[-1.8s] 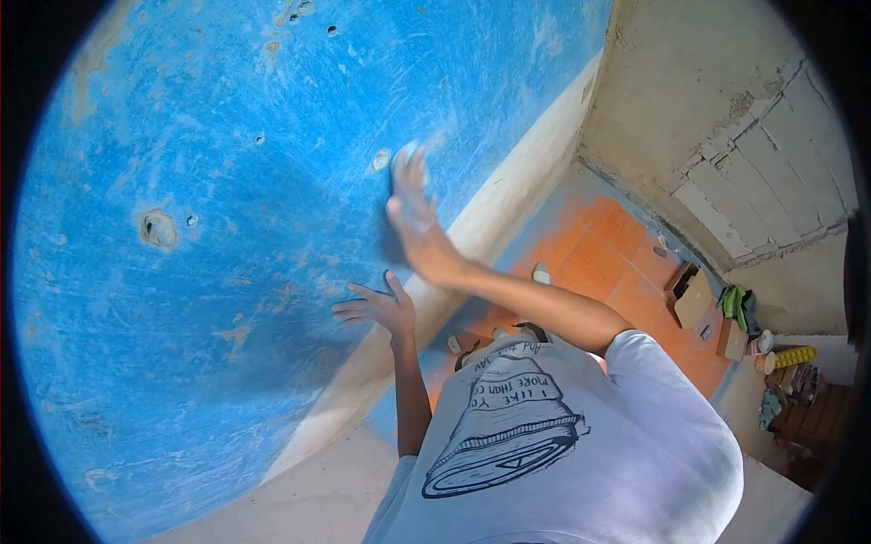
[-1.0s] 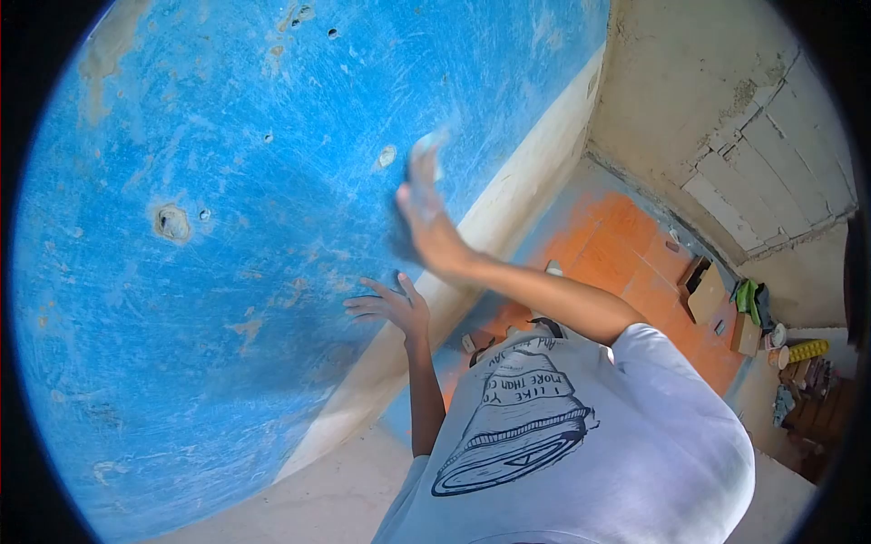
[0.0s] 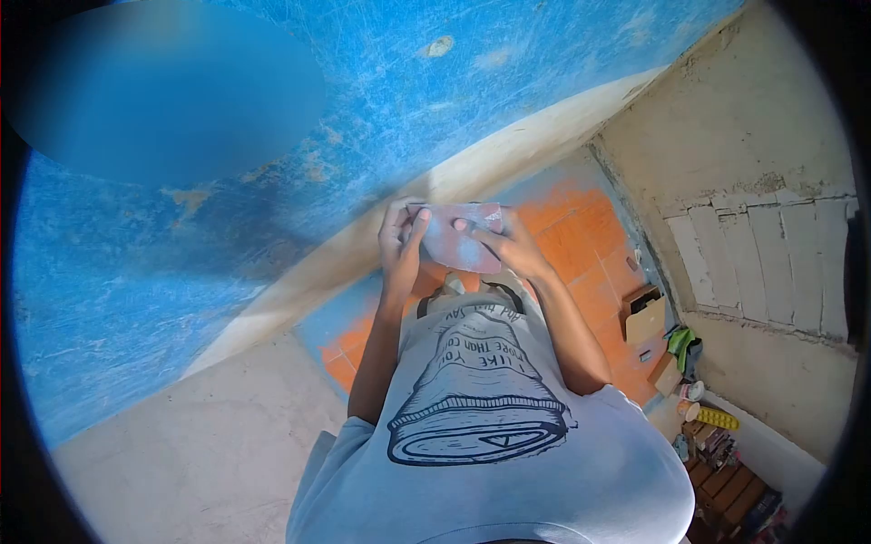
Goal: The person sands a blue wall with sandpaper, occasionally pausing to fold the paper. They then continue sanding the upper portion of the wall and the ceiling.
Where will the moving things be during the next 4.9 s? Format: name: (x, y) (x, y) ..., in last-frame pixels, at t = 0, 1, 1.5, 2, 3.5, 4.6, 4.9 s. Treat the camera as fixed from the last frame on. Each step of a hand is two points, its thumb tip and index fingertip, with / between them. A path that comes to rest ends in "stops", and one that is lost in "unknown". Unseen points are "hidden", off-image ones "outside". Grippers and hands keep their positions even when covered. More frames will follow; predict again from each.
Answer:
piece of sandpaper: (461, 235) (461, 222) (483, 209) (530, 80) (508, 80) (500, 77) (498, 76)
left hand: (425, 212)/(423, 205) (435, 207)/(425, 189) (448, 202)/(438, 199) (407, 195)/(368, 161) (391, 166)/(343, 145) (391, 167)/(352, 145) (392, 165)/(353, 142)
right hand: (462, 229)/(456, 220) (469, 251)/(474, 209) (493, 219)/(488, 199) (506, 98)/(540, 58) (476, 94)/(510, 64) unknown

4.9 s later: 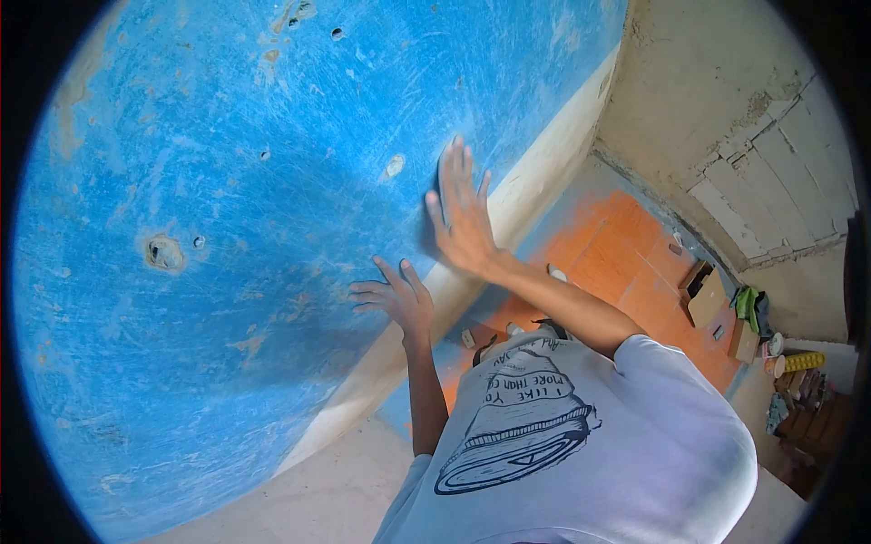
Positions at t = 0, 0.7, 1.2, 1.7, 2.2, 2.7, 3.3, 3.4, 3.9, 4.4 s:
piece of sandpaper: (456, 162) (460, 158) (463, 156) (445, 174) (442, 155) (465, 133) (477, 127) (466, 147) (500, 151) (543, 124)
left hand: (406, 264)/(367, 255) (407, 265)/(369, 256) (407, 263)/(370, 253) (407, 261)/(370, 252) (408, 262)/(370, 253) (409, 265)/(373, 254) (409, 266)/(375, 255) (409, 266)/(376, 254) (465, 263)/(421, 248) (467, 230)/(425, 219)

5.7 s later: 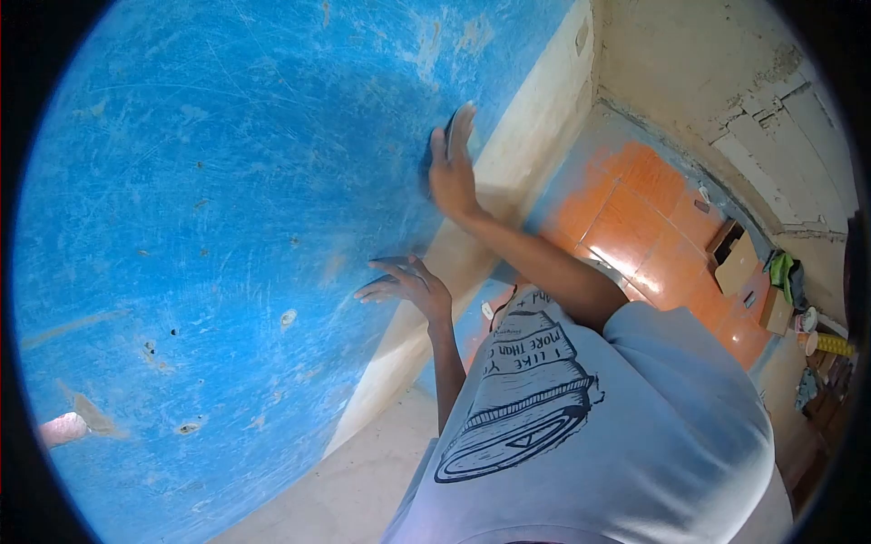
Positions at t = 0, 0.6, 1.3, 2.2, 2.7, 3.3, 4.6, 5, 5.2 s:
piece of sandpaper: (461, 128) (447, 139) (451, 138) (465, 125) (460, 128) (409, 157) (421, 316) (435, 322) (430, 319)
left hand: (412, 261)/(367, 266) (411, 253)/(366, 265) (410, 244)/(367, 267) (418, 244)/(371, 264) (418, 243)/(372, 262) (419, 262)/(375, 267) (411, 314)/(398, 306) (420, 327)/(421, 319) (416, 318)/(413, 301)
right hand: (438, 131)/(469, 107) (419, 154)/(449, 125) (425, 142)/(473, 111) (436, 136)/(470, 108) (426, 141)/(463, 112) (383, 186)/(412, 133) (433, 315)/(431, 294) (438, 333)/(425, 293) (432, 322)/(433, 271)

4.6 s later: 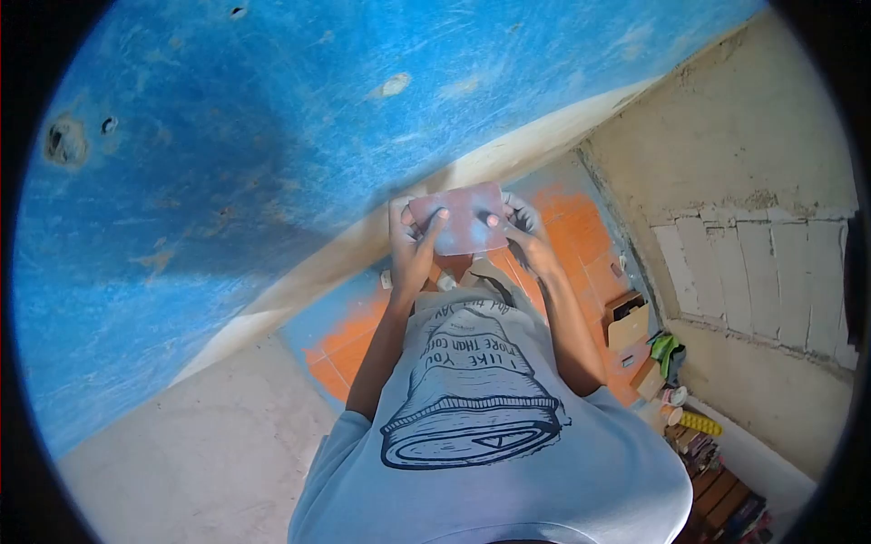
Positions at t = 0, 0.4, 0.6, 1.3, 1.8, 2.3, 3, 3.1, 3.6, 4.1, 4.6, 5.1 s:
piece of sandpaper: (457, 220) (470, 235) (468, 228) (494, 187) (522, 45) (482, 63) (454, 66) (522, 41) (448, 90) (604, 62) (634, 54) (625, 56)
left hand: (445, 213)/(422, 201) (445, 235)/(441, 228) (453, 219)/(450, 201) (441, 200)/(424, 178) (360, 188)/(320, 162) (369, 184)/(326, 159) (379, 187)/(337, 160) (379, 184)/(336, 159) (400, 189)/(347, 160) (463, 174)/(409, 139) (560, 134)/(522, 88) (589, 110)/(555, 72)
right hand: (489, 222)/(481, 201) (477, 246)/(475, 197) (484, 229)/(498, 179) (486, 200)/(510, 157) (485, 70)/(516, 24) (455, 98)/(467, 43) (440, 87)/(456, 30) (473, 73)/(503, 22) (428, 133)/(435, 72) (589, 53)/(609, 49) (620, 61)/(636, 43) (619, 68)/(631, 45)

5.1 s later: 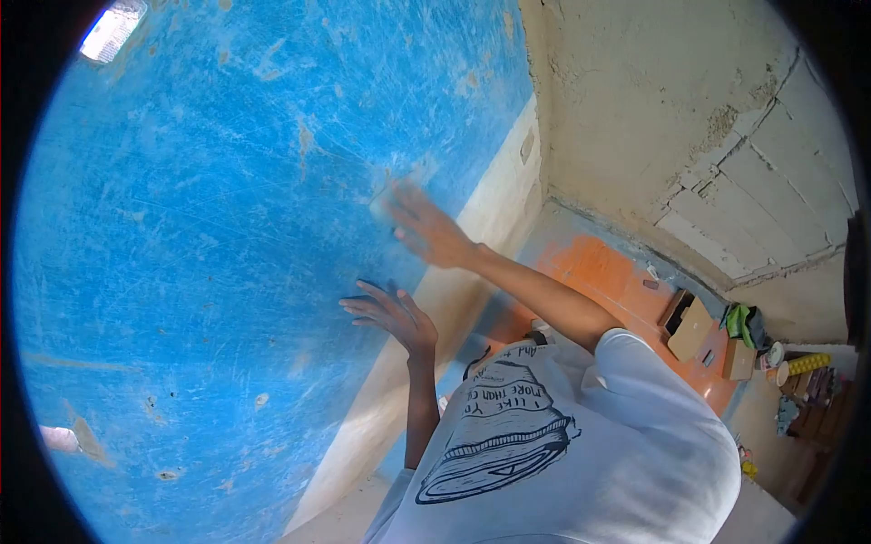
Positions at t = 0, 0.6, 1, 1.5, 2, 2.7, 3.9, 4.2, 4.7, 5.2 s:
piece of sandpaper: (400, 204) (411, 211) (475, 123) (448, 118) (456, 96) (495, 83) (461, 86) (439, 62) (315, 215) (314, 134)
left hand: (400, 291)/(356, 285) (393, 288)/(359, 280) (402, 283)/(362, 276) (408, 243)/(367, 238) (405, 241)/(369, 236) (406, 240)/(368, 238) (398, 259)/(346, 259) unknown
right hand: (403, 223)/(398, 185) (413, 244)/(396, 216) (431, 206)/(410, 177) (448, 133)/(451, 100) (456, 111)/(462, 77) (469, 94)/(479, 71) (429, 131)/(428, 95) (403, 109)/(403, 67) (335, 215)/(305, 179) (314, 259)/(272, 243)

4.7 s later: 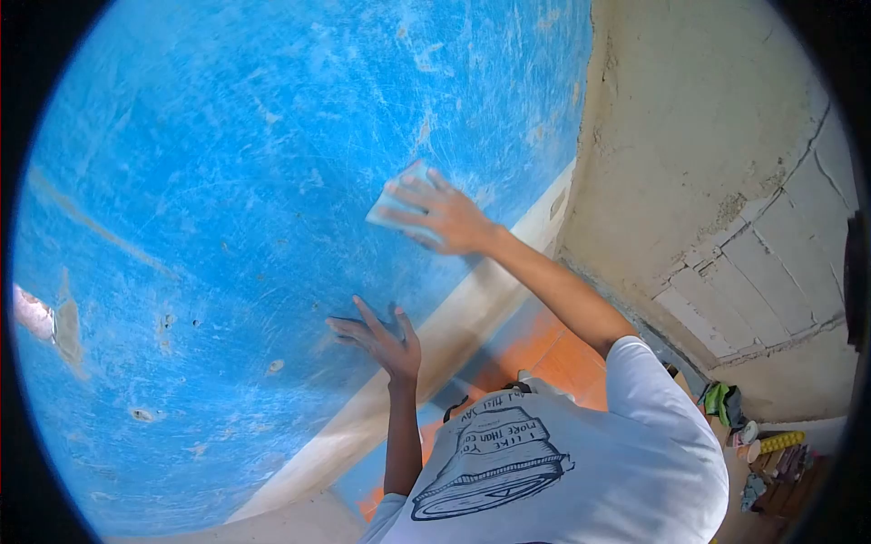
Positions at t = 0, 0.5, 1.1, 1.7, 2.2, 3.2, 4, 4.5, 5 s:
piece of sandpaper: (403, 201) (439, 131) (408, 83) (399, 73) (452, 9) (352, 46) outside (299, 219) (339, 149)
left hand: (399, 308)/(352, 298) (369, 333)/(324, 323) unknown
right hand: (418, 207)/(406, 167) (391, 239)/(359, 210) (387, 118)/(396, 64) (373, 114)/(382, 52) (415, 25)/outside (339, 87)/(339, 22) (334, 38)/outside (311, 225)/(283, 176) (301, 211)/(309, 147)

